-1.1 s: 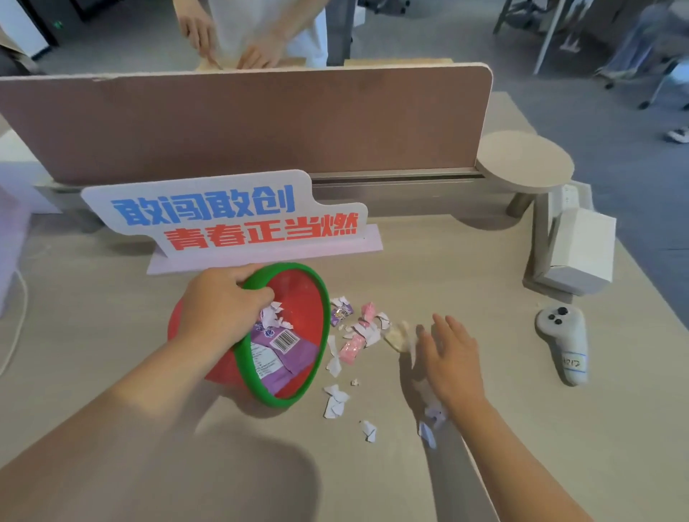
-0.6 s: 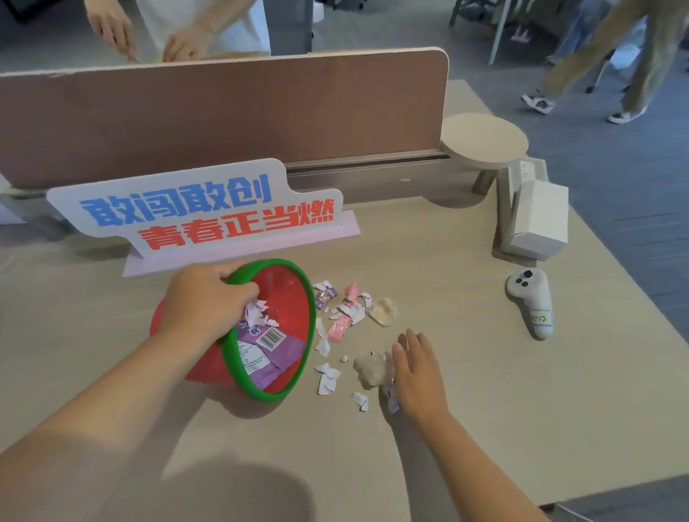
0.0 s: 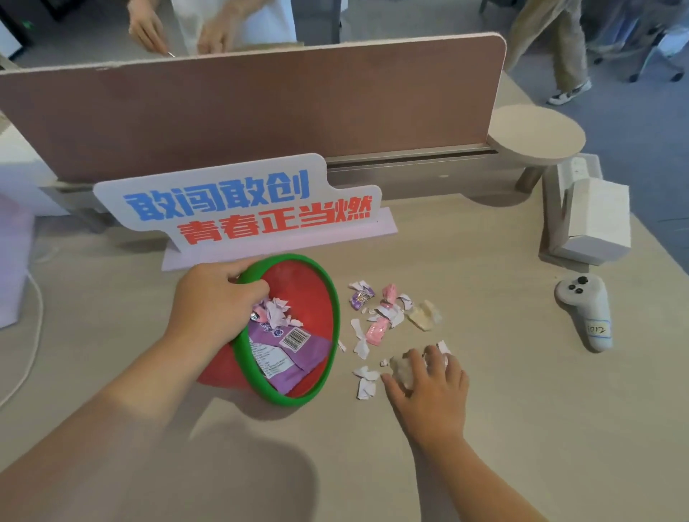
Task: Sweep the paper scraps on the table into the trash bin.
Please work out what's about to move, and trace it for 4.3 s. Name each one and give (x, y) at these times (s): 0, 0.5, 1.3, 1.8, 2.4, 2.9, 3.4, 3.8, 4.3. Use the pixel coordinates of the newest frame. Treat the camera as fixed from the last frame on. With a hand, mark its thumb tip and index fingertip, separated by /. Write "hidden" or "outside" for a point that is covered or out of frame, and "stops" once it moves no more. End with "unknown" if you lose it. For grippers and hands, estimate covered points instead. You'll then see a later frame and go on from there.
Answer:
red trash bin with green rim: (276, 330) (264, 328) (239, 332) (247, 312) (238, 310) (233, 327) (230, 324) (231, 313) (185, 332)
crumpled clear wrapper with paper scraps: (404, 371) (401, 365) (225, 308) (232, 294) (219, 293) (214, 307) (200, 314) (206, 299) (163, 318)
bunch of colorful candy wrappers and scraps: (389, 313) (389, 313) (389, 313) (379, 308) (349, 316) (256, 291) (233, 319) (237, 323) (208, 332)
left hand: (258, 285)/(271, 268) (242, 284)/(257, 263) (215, 287)/(233, 265) (220, 271)/(237, 248) (208, 271)/(222, 249) (209, 284)/(223, 259) (201, 284)/(218, 267) (206, 272)/(220, 254) (158, 288)/(172, 261)
right hand: (387, 378)/(406, 366) (393, 369)/(405, 372) (250, 302)/(254, 278) (358, 319)/(382, 279) (361, 337)/(360, 328) (252, 282)/(262, 287) (210, 303)/(214, 286) (226, 276)/(213, 276) (328, 288)/(334, 294)

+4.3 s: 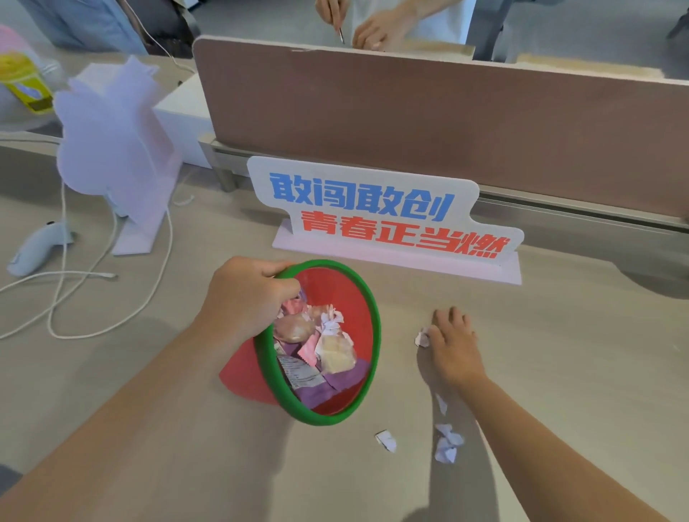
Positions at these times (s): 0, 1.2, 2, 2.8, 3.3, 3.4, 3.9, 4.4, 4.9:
red trash bin with green rim: (308, 342) (275, 395) (263, 378) (276, 373) (279, 378) (280, 380) (272, 388) (286, 388) (268, 380)
crumpled clear wrapper with paper scraps: (296, 325) (264, 368) (248, 355) (263, 354) (274, 357) (272, 358) (262, 364) (278, 363) (257, 356)
bunch of colorful candy wrappers and scraps: (325, 347) (284, 407) (273, 389) (272, 384) (296, 396) (295, 397) (287, 405) (298, 404) (280, 396)
bunch of white paper scraps: (447, 443) (398, 401) hidden (303, 350) (317, 363) (314, 366) (309, 369) (317, 369) (300, 362)
left hand: (293, 286)/(319, 269) (272, 338)/(295, 316) (252, 323)/(277, 309) (273, 317)/(293, 308) (287, 321)/(304, 316) (286, 322)/(304, 313) (282, 324)/(296, 319) (289, 328)/(310, 313) (264, 327)/(290, 311)
right hand: (433, 326)/(433, 331) (373, 416)/(391, 406) (378, 391)/(382, 389) (293, 327)/(292, 345) (370, 317)/(335, 337) (407, 338)/(378, 350) (407, 427)/(405, 422) (381, 379)/(367, 378) (346, 362)/(336, 368)

